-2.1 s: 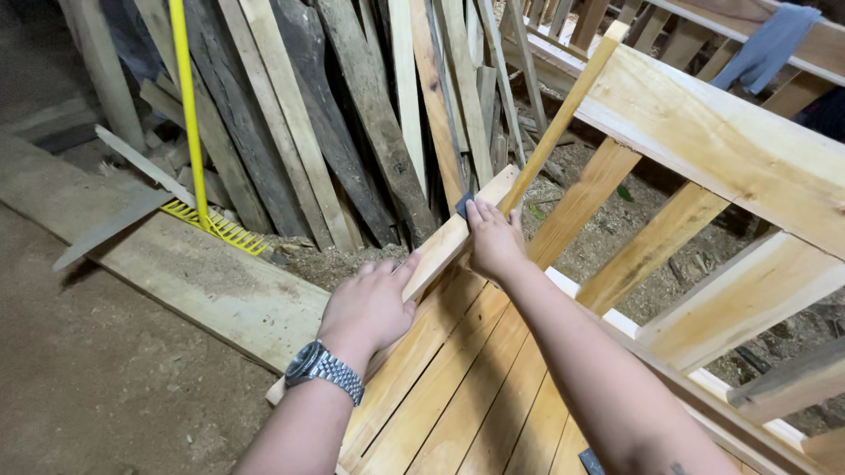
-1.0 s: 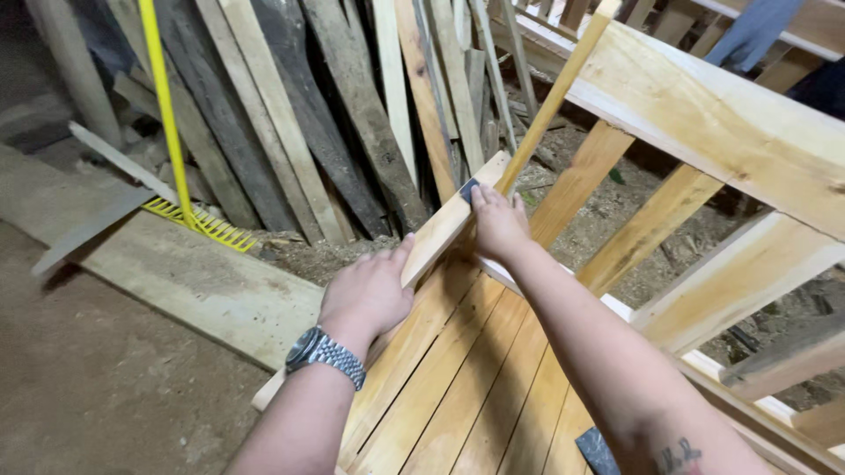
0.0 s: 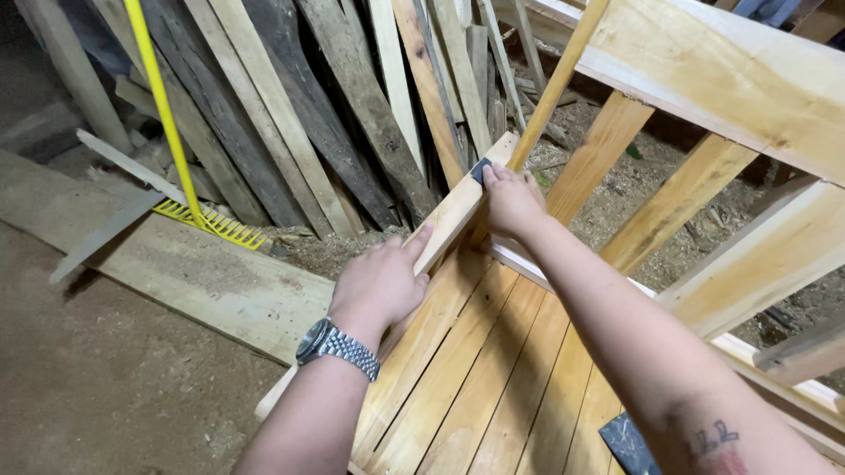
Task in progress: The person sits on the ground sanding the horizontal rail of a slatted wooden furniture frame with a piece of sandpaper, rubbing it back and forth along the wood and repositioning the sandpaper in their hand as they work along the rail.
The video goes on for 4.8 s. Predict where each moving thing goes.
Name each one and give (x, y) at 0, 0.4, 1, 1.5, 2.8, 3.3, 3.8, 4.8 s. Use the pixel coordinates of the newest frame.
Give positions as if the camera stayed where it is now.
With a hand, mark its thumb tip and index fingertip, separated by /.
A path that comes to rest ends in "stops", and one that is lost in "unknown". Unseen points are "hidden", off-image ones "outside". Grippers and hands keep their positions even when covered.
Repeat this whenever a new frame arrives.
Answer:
dark gray folded sandpaper piece: (482, 172) (482, 164) (471, 177) (455, 186) (477, 171) (476, 165) (467, 171) (443, 206)
left hand: (424, 279)/(425, 224) (426, 279)/(428, 223) (424, 278)/(427, 222) (427, 277)/(428, 218) (425, 275)/(428, 220) (426, 274)/(427, 219) (428, 275)/(427, 221) (427, 257)/(419, 239)
right hand: (492, 205)/(488, 161) (489, 197)/(487, 156) (490, 224)/(478, 169) (483, 220)/(462, 172) (483, 232)/(487, 165) (496, 215)/(485, 153) (493, 211)/(471, 159) (484, 250)/(450, 196)

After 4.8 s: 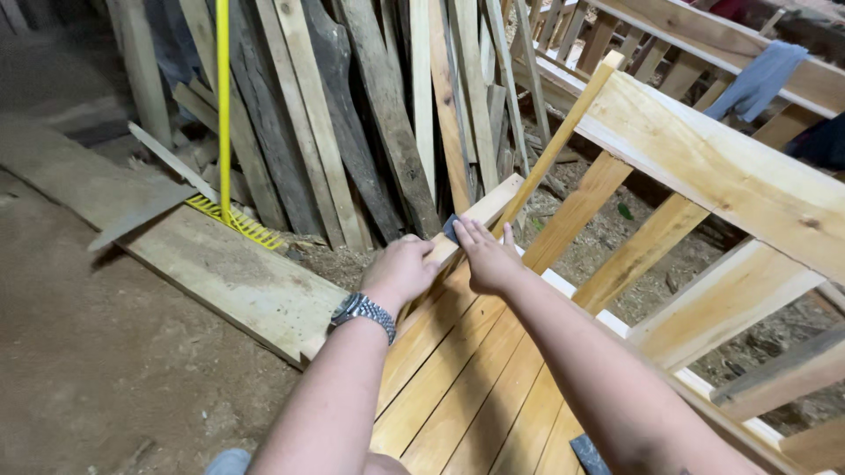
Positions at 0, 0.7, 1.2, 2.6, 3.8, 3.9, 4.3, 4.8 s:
dark gray folded sandpaper piece: (452, 228) (435, 228) (415, 247) hidden (345, 298) (352, 296) hidden hidden
left hand: (436, 264)/(430, 250) (406, 303)/(392, 270) (411, 299)/(396, 264) (374, 318)/(373, 312) (362, 366)/(349, 342) (365, 368)/(350, 346) (358, 374)/(340, 350) (340, 368)/(324, 346)
right hand: (482, 270)/(459, 221) (451, 267)/(442, 214) (431, 293)/(424, 233) (387, 253)/(392, 240) (334, 276)/(346, 261) (337, 269)/(353, 263) (313, 289)/(333, 262) (305, 291)/(330, 264)

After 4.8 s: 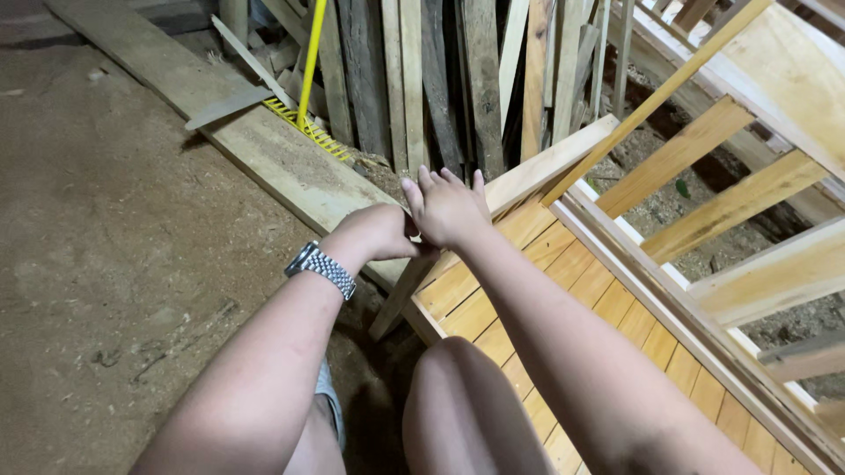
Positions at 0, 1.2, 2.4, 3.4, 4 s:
left hand: (431, 260)/(412, 242) (422, 255)/(408, 226) (414, 252)/(400, 239) (436, 258)/(406, 229) (433, 257)/(408, 227)
right hand: (409, 186)/(427, 169) (424, 188)/(432, 171) (407, 216)/(417, 218) (448, 233)/(458, 198) (444, 250)/(450, 204)

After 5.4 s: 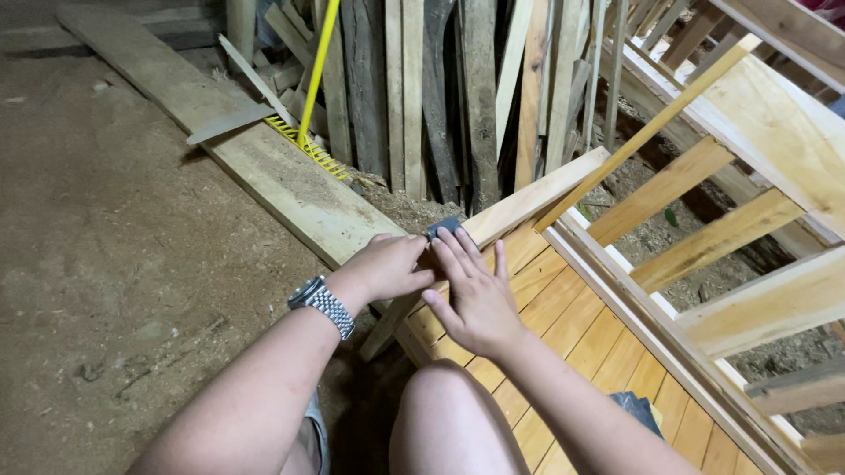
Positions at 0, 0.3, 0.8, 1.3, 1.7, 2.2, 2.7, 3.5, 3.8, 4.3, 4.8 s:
dark gray folded sandpaper piece: (445, 232) (444, 230) (451, 231) (485, 229) (467, 243) (456, 248) (470, 237) (472, 220) (472, 224) (489, 250) (400, 198)
left hand: (437, 278)/(424, 248) (432, 276)/(422, 254) (442, 276)/(432, 253) (430, 245)/(436, 243) (431, 236)/(446, 245) (433, 235)/(447, 242) (443, 244)/(447, 238) (434, 236)/(438, 242) (435, 233)/(439, 241) (449, 222)/(452, 213) (403, 193)/(406, 181)
right hand: (432, 280)/(442, 228) (429, 276)/(441, 229) (442, 281)/(445, 233) (458, 276)/(477, 230) (437, 301)/(464, 247) (434, 308)/(452, 252) (456, 281)/(467, 239) (446, 255)/(465, 216) (467, 285)/(468, 224) (506, 256)/(498, 241) (499, 206)/(504, 198)

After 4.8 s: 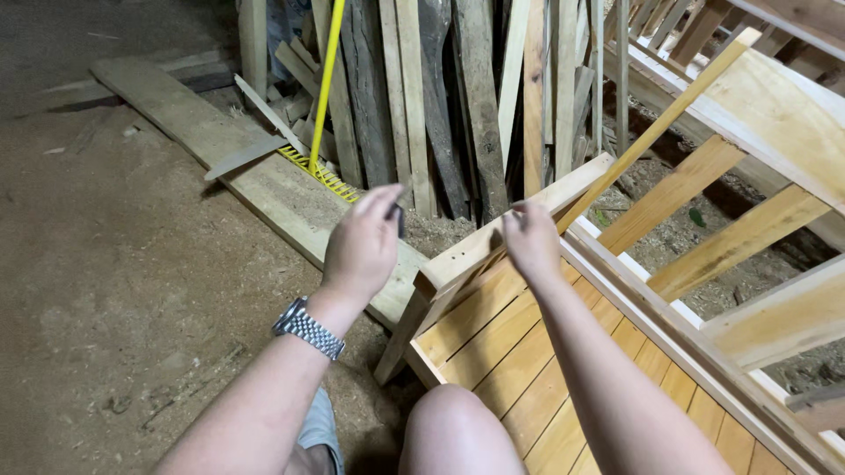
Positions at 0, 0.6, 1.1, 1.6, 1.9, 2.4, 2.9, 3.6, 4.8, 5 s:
dark gray folded sandpaper piece: (396, 219) (409, 261) (409, 265) (405, 274) (405, 270) (406, 275) (407, 277) (409, 268) (436, 249) (432, 254)
left hand: (398, 214)/(402, 201) (449, 280)/(446, 252) (444, 279)/(435, 251) (438, 291)/(433, 258) (443, 292)/(433, 258) (442, 299)/(436, 267) (438, 300)/(433, 269) (446, 281)/(437, 252) (474, 259)/(465, 236) (470, 273)/(462, 247)
right hand: (503, 219)/(508, 210) (491, 226)/(499, 207) (478, 224)/(486, 201) (472, 224)/(479, 202) (468, 226)/(475, 204) (471, 226)/(478, 204) (473, 223)/(480, 203) (477, 222)/(484, 203) stops

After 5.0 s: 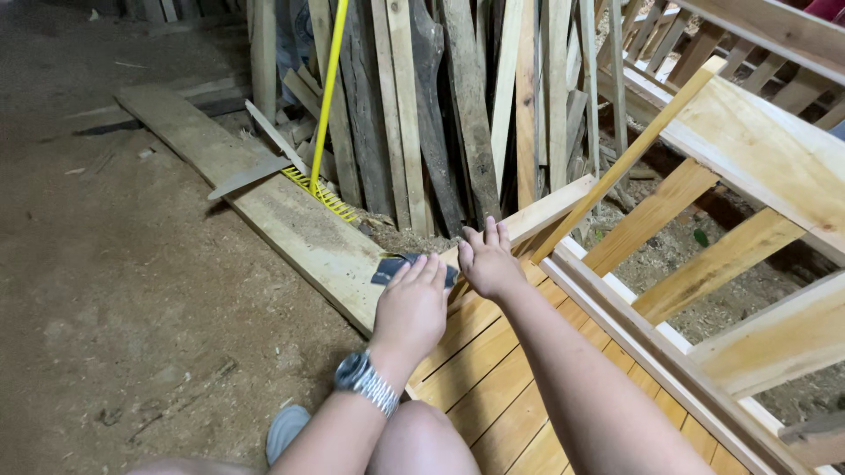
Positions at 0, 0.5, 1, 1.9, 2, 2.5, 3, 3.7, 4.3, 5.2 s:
dark gray folded sandpaper piece: (411, 272) (409, 276) (407, 275) (435, 259) (453, 257) (466, 266) (508, 246) (480, 266) (491, 245) (476, 257)
left hand: (446, 291)/(441, 266) (446, 296)/(441, 270) (439, 300)/(438, 275) (423, 223)/(435, 217) (428, 228)/(436, 217) (427, 260)/(430, 271) (427, 271)/(428, 270) (427, 273)/(431, 264) (448, 297)/(434, 261) (442, 293)/(434, 265)
right hand: (464, 245)/(468, 227) (462, 243)/(467, 225) (464, 243)/(469, 226) (442, 230)/(432, 219) (451, 230)/(446, 223) (469, 294)/(456, 261) (499, 271)/(481, 234) (487, 304)/(460, 261) (466, 260)/(470, 235) (446, 277)/(453, 249)

